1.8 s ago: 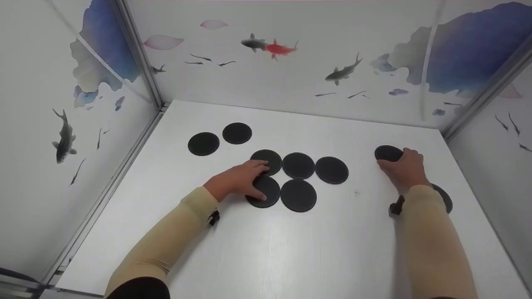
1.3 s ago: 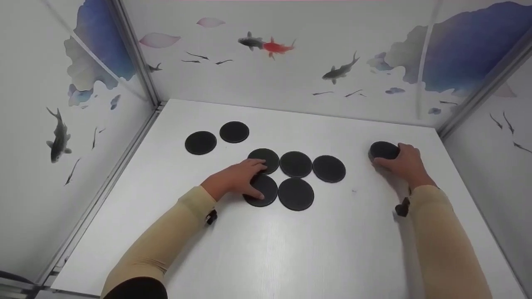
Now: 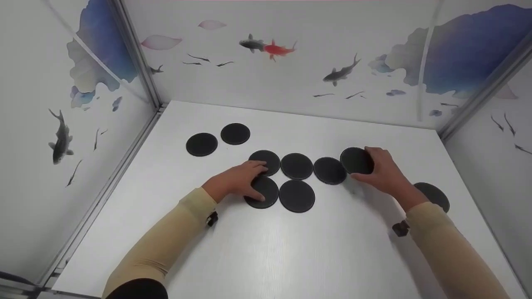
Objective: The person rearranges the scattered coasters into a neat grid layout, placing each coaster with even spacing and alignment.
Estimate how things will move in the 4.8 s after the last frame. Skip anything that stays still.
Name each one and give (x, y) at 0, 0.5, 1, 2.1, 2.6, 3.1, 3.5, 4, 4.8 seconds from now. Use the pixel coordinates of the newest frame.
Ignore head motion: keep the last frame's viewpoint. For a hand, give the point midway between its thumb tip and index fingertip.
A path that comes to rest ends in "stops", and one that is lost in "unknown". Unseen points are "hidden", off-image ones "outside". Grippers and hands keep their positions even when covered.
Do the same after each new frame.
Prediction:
round black coaster: (357, 161) (351, 166) (346, 174) (334, 191) (333, 193) (333, 196) stops
right hand: (360, 162) (354, 168) (348, 175) (338, 189) (336, 192) (336, 196) stops

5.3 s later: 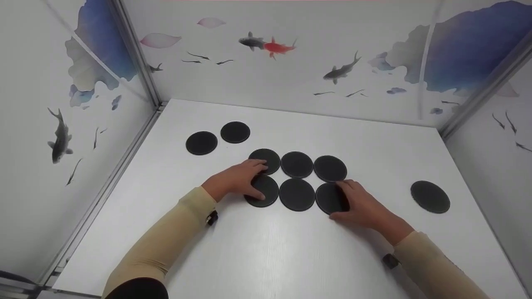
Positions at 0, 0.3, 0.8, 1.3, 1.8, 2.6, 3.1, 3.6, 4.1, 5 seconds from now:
right hand: (336, 199) (336, 199) (336, 198) (347, 193) (388, 186) (436, 195) (430, 200) (433, 197) (434, 196) (430, 196)

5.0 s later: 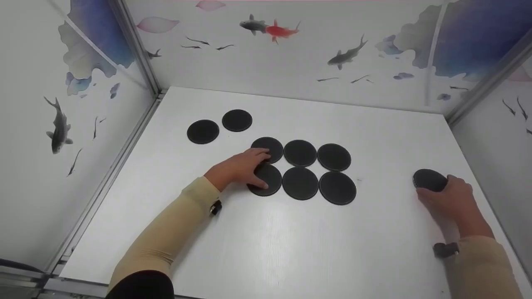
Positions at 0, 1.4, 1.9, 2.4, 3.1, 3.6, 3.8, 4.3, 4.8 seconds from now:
round black coaster: (431, 182) (379, 188) (362, 198) (351, 210) (343, 219) (343, 223) stops
right hand: (435, 184) (382, 188) (365, 199) (355, 209) (347, 218) (346, 221) stops

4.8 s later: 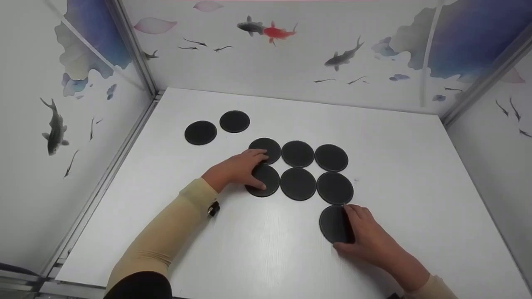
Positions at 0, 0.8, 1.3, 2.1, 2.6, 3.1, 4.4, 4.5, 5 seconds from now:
right hand: (341, 223) (342, 224) (348, 214) (347, 208) unknown

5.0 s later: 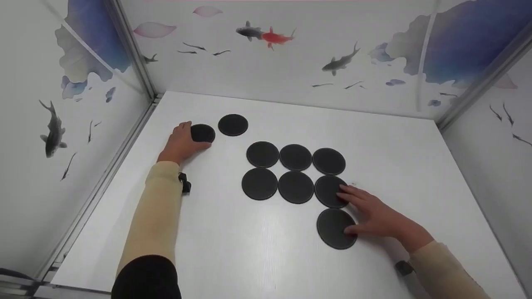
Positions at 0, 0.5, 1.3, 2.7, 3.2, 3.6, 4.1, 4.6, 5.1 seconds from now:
round black coaster: (200, 135) (201, 135) (202, 138) (239, 144) (248, 152) (259, 163) (272, 177) (280, 186) (290, 201)
left hand: (205, 134) (207, 138) (208, 140) (243, 145) (253, 153) (264, 164) (277, 177) (284, 187) (294, 201)

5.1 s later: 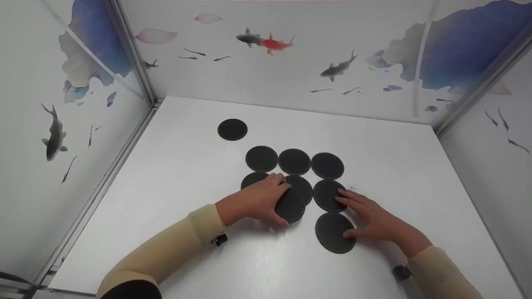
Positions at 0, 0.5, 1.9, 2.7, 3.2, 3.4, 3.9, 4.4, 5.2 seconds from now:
round black coaster: (288, 205) (295, 216) (296, 226) stops
left hand: (292, 205) (299, 213) (303, 227) (303, 228) (303, 229) (303, 229) (303, 230) (303, 228) (268, 160)

